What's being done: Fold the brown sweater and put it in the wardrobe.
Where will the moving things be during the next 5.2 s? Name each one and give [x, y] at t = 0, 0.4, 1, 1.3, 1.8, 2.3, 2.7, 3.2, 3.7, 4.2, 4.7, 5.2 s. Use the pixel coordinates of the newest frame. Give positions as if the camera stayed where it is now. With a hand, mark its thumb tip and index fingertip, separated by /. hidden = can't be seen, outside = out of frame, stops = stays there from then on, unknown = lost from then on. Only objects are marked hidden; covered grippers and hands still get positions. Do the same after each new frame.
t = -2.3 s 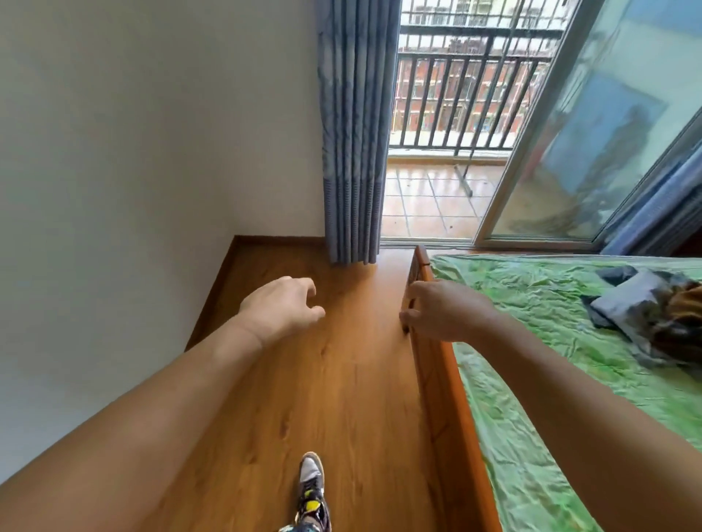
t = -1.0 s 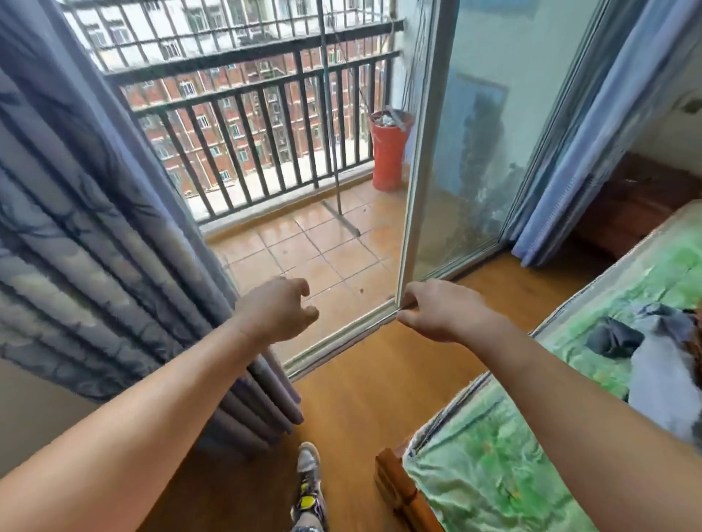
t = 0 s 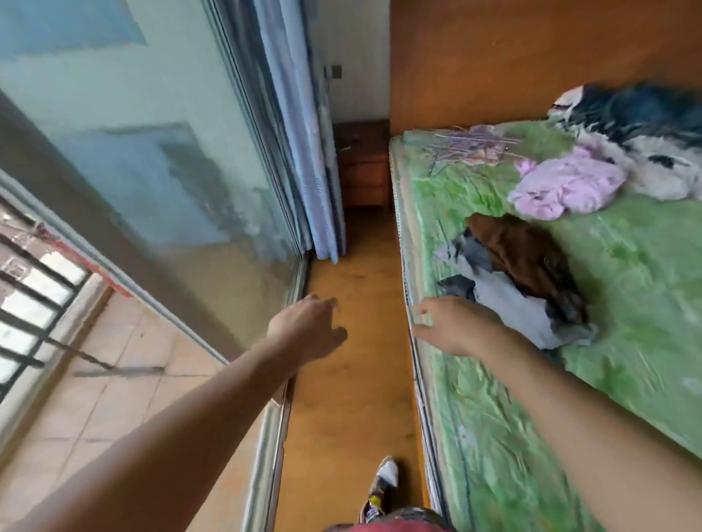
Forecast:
brown sweater with grey trim: [524, 259] [524, 259] [524, 259] [524, 259] [525, 271] [569, 219] [617, 176] outside outside outside [693, 413] [624, 436]
left hand: [343, 326]/[341, 307] [450, 251]/[451, 239] [514, 210]/[519, 209] [535, 230]/[542, 233] [546, 264]/[560, 269] [606, 199]/[608, 196] outside outside outside outside outside [571, 402]/[606, 401]
right hand: [410, 325]/[421, 312] [521, 273]/[533, 267] [567, 236]/[579, 249] [583, 262]/[592, 268] [568, 308]/[577, 307] [676, 251]/[664, 261] outside outside outside outside outside [600, 467]/[638, 480]

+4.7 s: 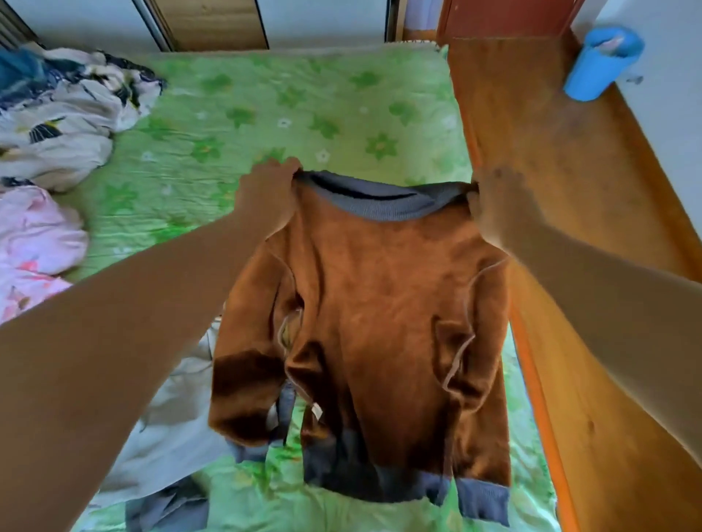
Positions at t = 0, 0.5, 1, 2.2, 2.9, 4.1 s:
brown sweater with grey trim: [373, 329] [370, 339] [370, 345] [369, 361] stops
left hand: [289, 186]/[297, 173] [337, 377]/[337, 340] [333, 402]/[330, 361] [272, 476]/[287, 441] [272, 484]/[274, 465] [402, 437]/[414, 425]
right hand: [472, 195]/[479, 187] [400, 379]/[407, 345] [405, 394]/[414, 364] [456, 491]/[449, 462] [460, 495]/[462, 478] [479, 433]/[503, 432]

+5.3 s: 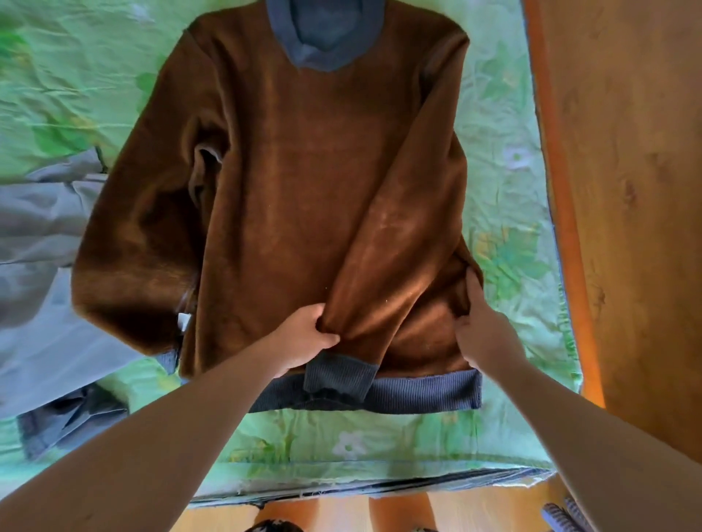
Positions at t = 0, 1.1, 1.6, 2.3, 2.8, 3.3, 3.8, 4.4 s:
brown sweater with grey trim: [318, 219] [333, 215] [332, 201] [330, 201] [321, 218] [321, 214] [314, 213] [302, 210]
left hand: [341, 336]/[349, 323] [450, 72]/[433, 83] [423, 65]/[415, 53] [404, 157]/[392, 137] [368, 252]/[370, 246] [329, 324]/[338, 309] [328, 362]/[329, 340] [130, 277]/[106, 258]
right hand: [460, 318]/[469, 264] [413, 184]/[395, 181] [481, 141]/[467, 131] [444, 202]/[426, 198] [432, 217]/[434, 211] [374, 347]/[396, 326] [368, 381]/[394, 348] [132, 250]/[154, 243]

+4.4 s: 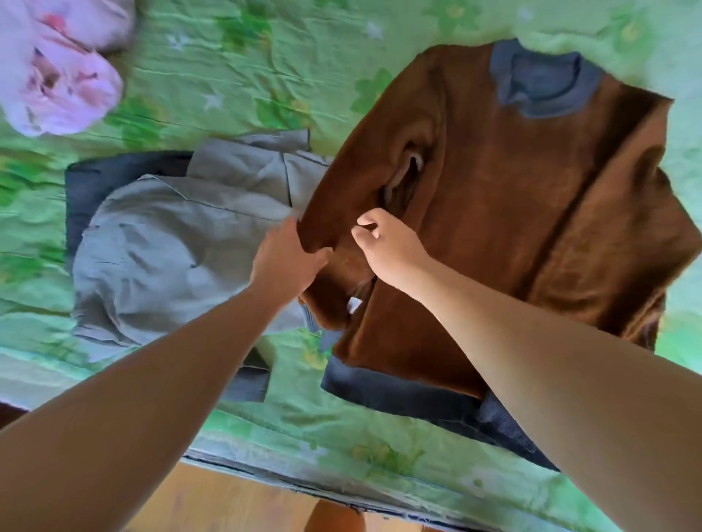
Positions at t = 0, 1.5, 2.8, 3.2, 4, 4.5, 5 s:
brown sweater with grey trim: [499, 236] [530, 250] [508, 205] [504, 210] [523, 234] [528, 253] [511, 248]
left hand: [329, 250]/[306, 227] [449, 263]/[445, 266] [407, 161]/[401, 142] [370, 165]/[386, 143] [432, 270]/[422, 242] [446, 343]/[454, 321] [388, 408]/[428, 366]
right hand: [355, 228]/[361, 227] [489, 334]/[500, 325] [438, 79]/[432, 87] [437, 75]/[434, 72] [460, 282]/[477, 292] [481, 357]/[477, 356] [529, 465]/[511, 400]

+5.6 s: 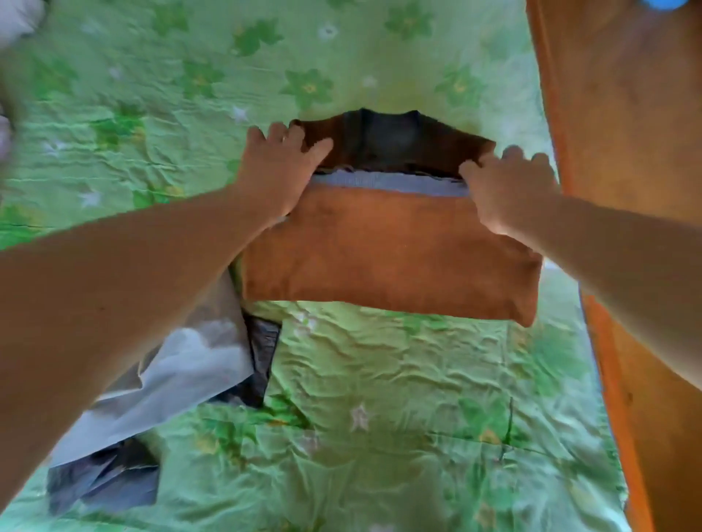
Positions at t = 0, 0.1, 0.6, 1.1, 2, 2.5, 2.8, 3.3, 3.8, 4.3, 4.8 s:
brown sweater with grey trim: [389, 230] [387, 218] [388, 217] [404, 369] [402, 378] [407, 363] [406, 362] [408, 361] [402, 363] [403, 350] [399, 343]
left hand: [291, 177]/[320, 141] [308, 162]/[323, 123] [330, 285]/[345, 256] [340, 481]/[353, 429] [355, 369]/[372, 348] [367, 321]/[357, 309] [376, 334]/[363, 315] [361, 388]/[361, 390] [366, 385]/[353, 357] [348, 259]/[343, 250] [316, 361]/[306, 319]
right hand: [486, 191]/[478, 174] [467, 189]/[460, 162] [438, 285]/[425, 263] [464, 487]/[440, 441] [453, 387]/[442, 361] [455, 296]/[449, 295] [449, 296]/[445, 292] [455, 404]/[450, 405] [452, 397]/[462, 406] [466, 269]/[471, 269] [387, 370]/[393, 319]

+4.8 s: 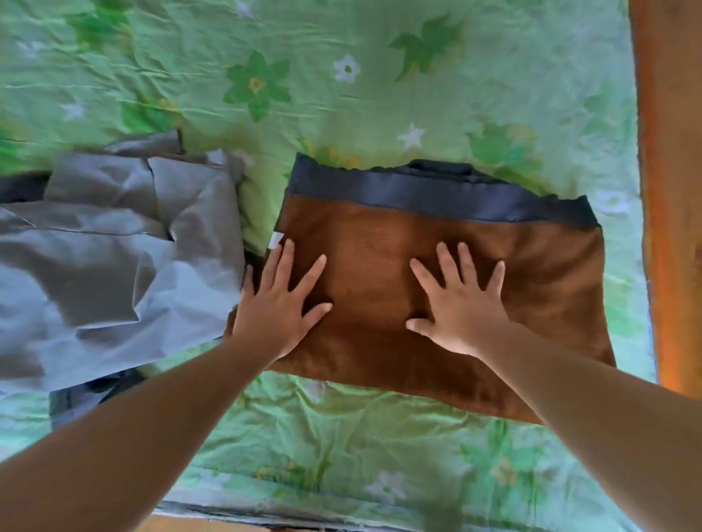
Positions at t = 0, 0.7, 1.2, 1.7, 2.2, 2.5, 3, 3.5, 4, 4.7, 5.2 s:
brown sweater with grey trim: [422, 287] [396, 317] [511, 297] [524, 305] [498, 317] [444, 287] [440, 281] [445, 285] [447, 288] [453, 293] hidden
left hand: [328, 301]/[317, 255] [287, 340]/[280, 317] [611, 393]/[577, 345] [564, 409]/[540, 426] [452, 354]/[417, 337] [350, 285]/[321, 245] [407, 287]/[387, 240] [387, 302]/[368, 258] [371, 306]/[317, 265] [369, 284]/[351, 254] unknown
right hand: [407, 316]/[417, 261] [312, 230]/[301, 231] [580, 236]/[542, 222] [555, 222]/[551, 204] [560, 266]/[545, 240] [516, 299]/[553, 260] [435, 299]/[452, 243] [468, 310]/[488, 257] [520, 280]/[572, 252] [548, 287]/[543, 265] unknown

